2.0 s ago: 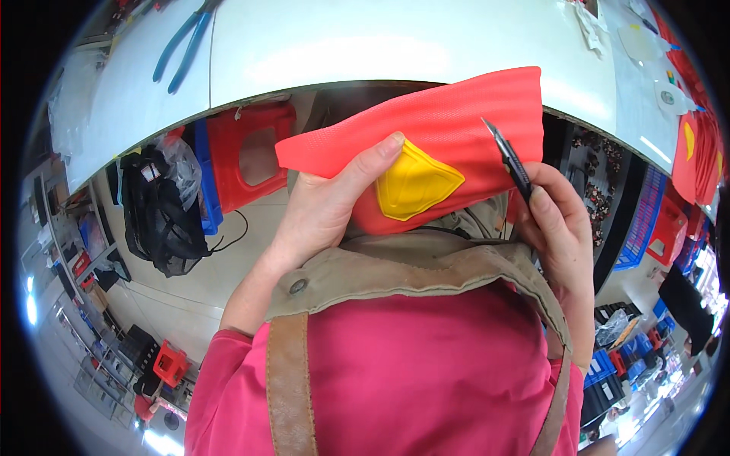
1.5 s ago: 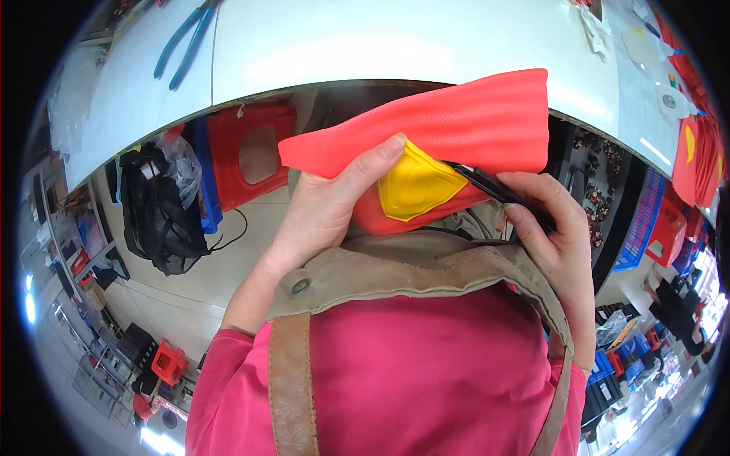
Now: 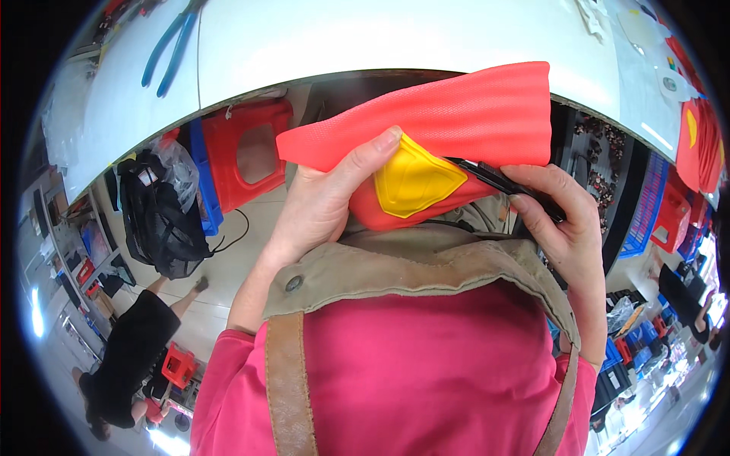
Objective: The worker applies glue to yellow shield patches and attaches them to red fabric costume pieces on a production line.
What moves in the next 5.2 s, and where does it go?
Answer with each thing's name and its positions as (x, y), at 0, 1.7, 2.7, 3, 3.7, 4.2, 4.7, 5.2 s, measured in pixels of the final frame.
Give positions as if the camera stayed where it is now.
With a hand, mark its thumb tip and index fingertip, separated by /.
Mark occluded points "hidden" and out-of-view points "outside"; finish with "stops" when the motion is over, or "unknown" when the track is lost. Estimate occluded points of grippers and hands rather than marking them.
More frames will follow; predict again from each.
black utility knife: (497, 180) (487, 181) (490, 182) (489, 182) (493, 181) (493, 178) (486, 181) (512, 194)
right hand: (519, 200)/(512, 172) (504, 207)/(504, 179) (507, 204)/(506, 174) (504, 209)/(502, 178) (520, 200)/(511, 174) (519, 196)/(510, 169) (513, 197)/(498, 181) (535, 208)/(514, 195)

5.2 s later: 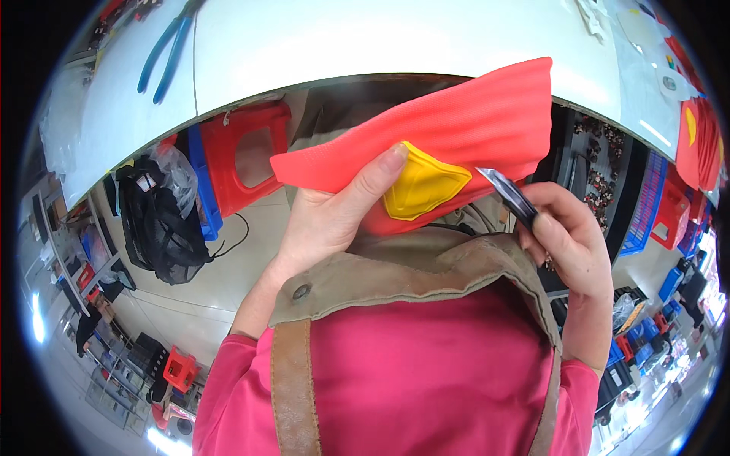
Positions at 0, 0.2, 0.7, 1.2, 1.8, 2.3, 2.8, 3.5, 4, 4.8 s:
red fabric cape with yellow shield patch: (433, 145) (436, 146) (437, 148) (437, 149) (440, 151) (445, 152) (442, 154) (446, 158) (456, 166) (455, 159)
black utility knife: (513, 198) (523, 203) (504, 179) (496, 184) (491, 183) (501, 185) (506, 184) (498, 174) (500, 187) (496, 175)
left hand: (397, 155)/(402, 131) (396, 149)/(400, 127) (398, 143)/(405, 121) (400, 144)/(405, 125) (402, 147)/(408, 125) (414, 154)/(415, 133) (410, 153)/(413, 132) (418, 149)/(425, 128) (426, 153)/(431, 133) (420, 151)/(423, 128)
right hand: (537, 212)/(515, 199) (538, 223)/(535, 200) (519, 197)/(521, 170) (507, 203)/(508, 173) (511, 205)/(504, 176) (520, 203)/(511, 174) (530, 202)/(521, 172) (542, 198)/(524, 167) (560, 212)/(534, 178) (544, 203)/(531, 168)

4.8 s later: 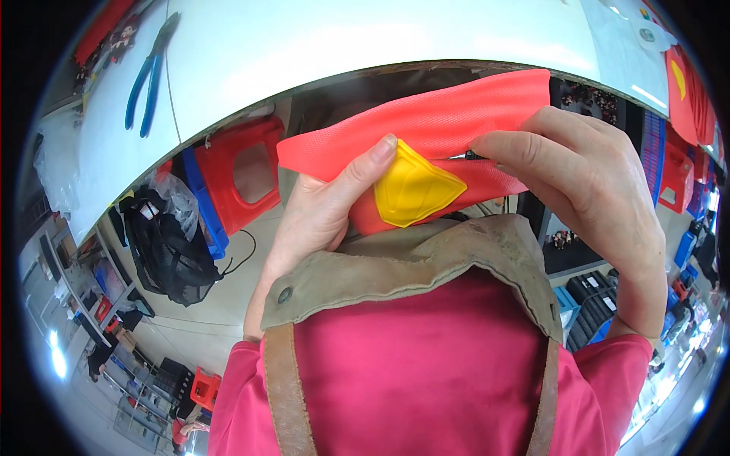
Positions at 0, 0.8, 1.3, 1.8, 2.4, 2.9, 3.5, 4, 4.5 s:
red fabric cape with yellow shield patch: (427, 146) (432, 154) (430, 152) (429, 149) hidden hidden (426, 150) (407, 130) (342, 86)
black utility knife: (470, 155) (476, 166) (485, 166) (476, 157) (484, 170) (477, 157) (468, 161) (527, 138) (463, 111)
right hand: (527, 176)/(505, 141) (540, 191)/(513, 156) (544, 187)/(520, 155) (533, 179)/(513, 148) (547, 193)/(520, 160) (537, 179)/(513, 147) (531, 183)/(505, 151) (553, 160)/(533, 127) (488, 129)/(474, 92)

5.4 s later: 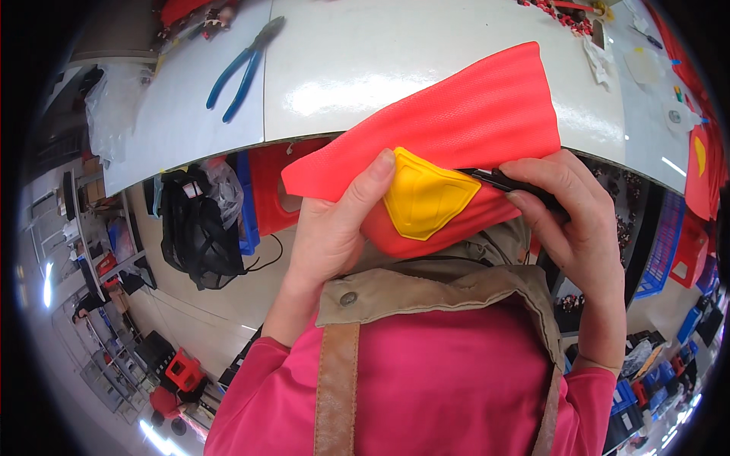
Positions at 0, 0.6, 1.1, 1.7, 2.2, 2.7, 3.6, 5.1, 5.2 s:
red fabric cape with yellow shield patch: (443, 153) (443, 172) (445, 199) (444, 194) (443, 194) (455, 209) (450, 198) (457, 200) (457, 200)
black utility knife: (504, 182) (502, 196) (501, 217) (504, 227) (505, 224) (503, 228) (492, 205) (487, 213) (487, 214)
left hand: (383, 158)/(386, 129) (398, 178)/(397, 149) (421, 220)/(424, 192) (414, 199)/(417, 178) (411, 197)/(415, 176) (432, 212)/(438, 195) (425, 184)/(430, 173) (429, 192)/(431, 173) (429, 193)/(431, 173)
right hand: (522, 198)/(517, 168) (527, 211)/(517, 183) (525, 232)/(515, 206) (521, 240)/(513, 214) (520, 236)/(509, 209) (535, 240)/(524, 216) (523, 218)/(512, 194) (533, 226)/(516, 206) (535, 227)/(516, 207)

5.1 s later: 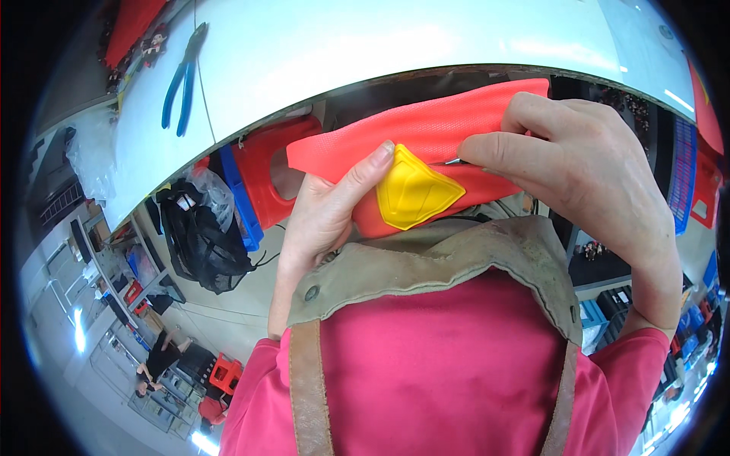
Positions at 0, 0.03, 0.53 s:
right hand: (520, 168)/(490, 146) (522, 169)/(491, 148) (529, 181)/(500, 157)

